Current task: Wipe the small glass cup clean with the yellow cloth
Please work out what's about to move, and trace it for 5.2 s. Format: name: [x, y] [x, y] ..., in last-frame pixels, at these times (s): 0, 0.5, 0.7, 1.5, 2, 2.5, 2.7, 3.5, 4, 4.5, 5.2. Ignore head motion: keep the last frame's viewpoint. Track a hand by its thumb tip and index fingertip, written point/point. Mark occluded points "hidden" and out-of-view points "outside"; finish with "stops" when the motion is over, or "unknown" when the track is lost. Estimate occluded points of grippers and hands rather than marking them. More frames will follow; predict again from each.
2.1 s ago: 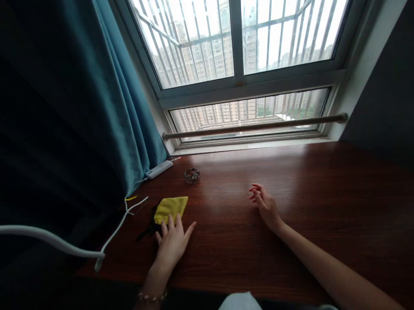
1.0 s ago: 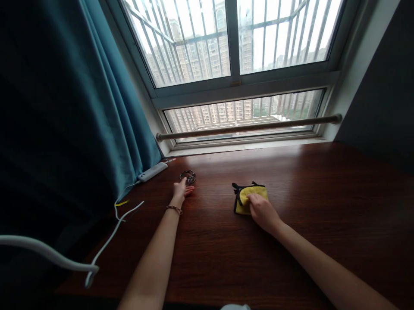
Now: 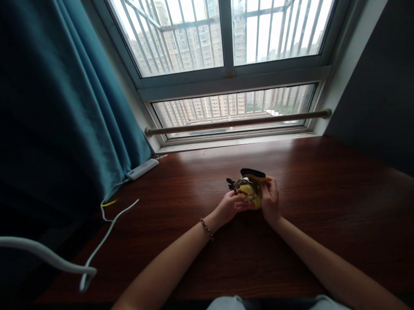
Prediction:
yellow cloth with black trim: [251, 188] [249, 192] [250, 191] [247, 192] [248, 189] [246, 193] [248, 193] [249, 196] [251, 193] [248, 189] [246, 185]
small glass cup: [244, 190] [244, 185] [243, 186] [236, 184] [238, 188] [241, 192] [243, 192] [245, 187] [245, 186] [243, 188] [241, 192]
left hand: [247, 198]/[246, 192] [247, 196]/[238, 190] [249, 198]/[242, 186] [241, 189]/[235, 188] [246, 192]/[240, 191] [243, 191]/[238, 199] [250, 199]/[241, 199] [247, 198]/[240, 183] [250, 202]/[241, 179] [245, 197]/[242, 182] [240, 193]/[241, 185]
right hand: [264, 180]/[263, 180] [258, 179]/[246, 182] [256, 182]/[250, 176] [253, 183]/[248, 194] [251, 184]/[245, 182] [247, 186]/[242, 182] [250, 187]/[246, 184] [247, 188]/[247, 186] [251, 186]/[251, 183] [253, 192]/[250, 176] [249, 190]/[244, 180]

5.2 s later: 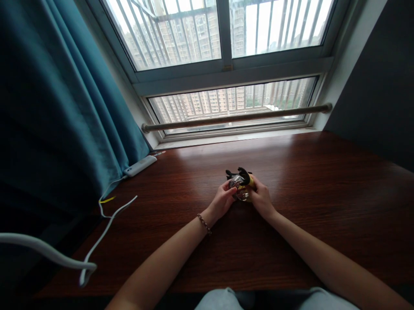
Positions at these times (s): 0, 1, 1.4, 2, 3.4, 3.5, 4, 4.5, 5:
yellow cloth with black trim: [245, 181] [247, 188] [243, 181] [242, 182] [243, 191] [242, 190] [238, 185] [244, 190] [247, 189]
left hand: [238, 189]/[239, 180] [243, 191]/[243, 183] [240, 187]/[243, 185] [244, 193]/[245, 193] [223, 178]/[238, 179] [224, 177]/[238, 178] [232, 181]/[242, 186] [229, 177]/[240, 188] [225, 174]/[237, 178]
right hand: [247, 186]/[243, 176] [249, 184]/[246, 177] [250, 190]/[242, 173] [249, 183]/[241, 182] [244, 185]/[242, 176] [244, 185]/[242, 174] [240, 190]/[233, 184] [244, 180]/[238, 181] [253, 178]/[247, 178]

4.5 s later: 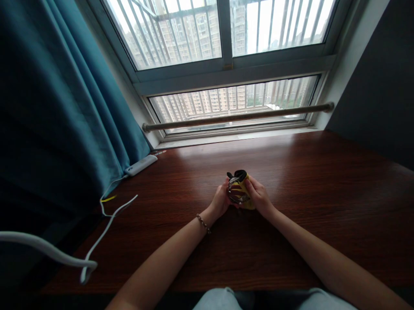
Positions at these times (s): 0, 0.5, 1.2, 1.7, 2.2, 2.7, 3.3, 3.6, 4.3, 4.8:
yellow cloth with black trim: [245, 189] [247, 189] [240, 184] [243, 189] [240, 190] [241, 186] [241, 183] [245, 187] [239, 178] [236, 182]
small glass cup: [237, 191] [235, 182] [232, 189] [234, 186] [234, 187] [233, 188] [224, 181] [234, 181] [229, 182] [229, 183]
left hand: [229, 177]/[241, 188] [225, 174]/[237, 178] [226, 175]/[241, 184] [229, 177]/[240, 182] unknown
right hand: [245, 180]/[238, 181] [253, 178]/[247, 178] [239, 191]/[233, 184] [239, 190]/[238, 197] [243, 189]/[234, 191] [238, 193]/[234, 193] [239, 191]/[239, 187] [245, 185]/[249, 181] [238, 192]/[235, 181] [237, 198]/[231, 198]

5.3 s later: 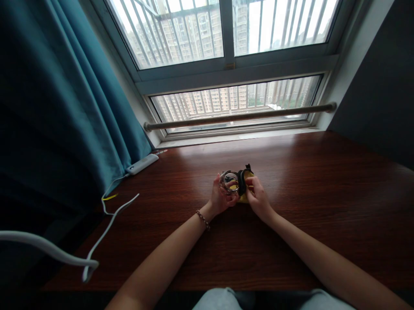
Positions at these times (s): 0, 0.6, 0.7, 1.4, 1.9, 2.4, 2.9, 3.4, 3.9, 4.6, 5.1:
small glass cup: [229, 183] [239, 190] [239, 190] [236, 189] [230, 184] [231, 183] [237, 188] [239, 191] [229, 183] [232, 183] [241, 190]
left hand: [219, 173]/[239, 183] [232, 178]/[246, 195] [233, 178]/[246, 194] [231, 177]/[242, 200] [222, 173]/[239, 189] [223, 173]/[237, 188] [230, 178]/[243, 190] [232, 180]/[244, 195] [217, 173]/[241, 184] [226, 173]/[240, 186] [242, 185]/[244, 193]
right hand: [246, 189]/[244, 185] [252, 182]/[249, 179] [250, 181]/[247, 180] [239, 192]/[238, 190] [235, 196]/[235, 191] [237, 194]/[238, 191] [244, 186]/[245, 185] [250, 180]/[249, 180] [243, 184]/[244, 183] [240, 192]/[241, 193] [251, 179]/[252, 181]

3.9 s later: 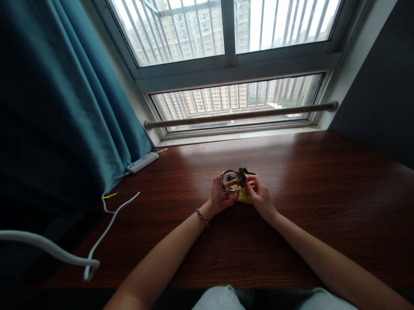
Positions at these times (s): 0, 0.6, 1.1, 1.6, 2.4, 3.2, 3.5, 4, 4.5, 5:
yellow cloth with black trim: [245, 187] [242, 185] [246, 187] [248, 190] [265, 179] [253, 179] [253, 177] [254, 179] [254, 179] [260, 180]
small glass cup: [230, 182] [233, 182] [242, 189] [234, 184] [223, 176] stops
left hand: [218, 172]/[241, 183] [226, 172]/[241, 185] [243, 184]/[245, 192] unknown
right hand: [244, 183]/[245, 182] [241, 191]/[241, 192] [252, 178]/[253, 180] [254, 176]/[248, 181] [295, 170]/[289, 171] [248, 186]/[242, 177] [251, 184]/[243, 176] [245, 191]/[241, 186] [244, 189]/[246, 177] [243, 186]/[249, 173]

